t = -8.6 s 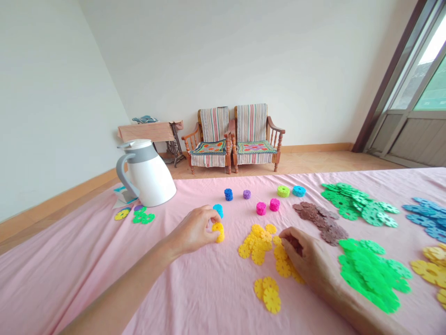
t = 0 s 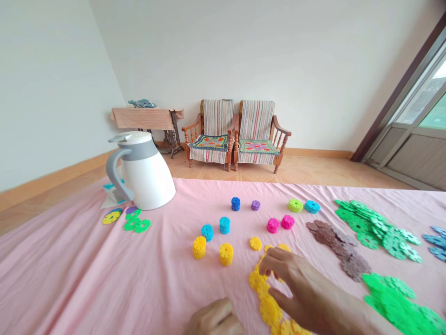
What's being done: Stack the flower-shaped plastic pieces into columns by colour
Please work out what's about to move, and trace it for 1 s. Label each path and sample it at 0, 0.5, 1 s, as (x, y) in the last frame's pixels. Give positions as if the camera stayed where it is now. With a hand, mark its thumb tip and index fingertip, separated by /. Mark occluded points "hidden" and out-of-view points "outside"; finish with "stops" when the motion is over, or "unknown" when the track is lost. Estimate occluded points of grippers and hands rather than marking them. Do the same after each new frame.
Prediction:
pile of small yellow flower pieces: (265, 284) (267, 274) (265, 276)
right hand: (278, 288)/(262, 281) (274, 319)/(265, 315) (281, 304)/(278, 303)

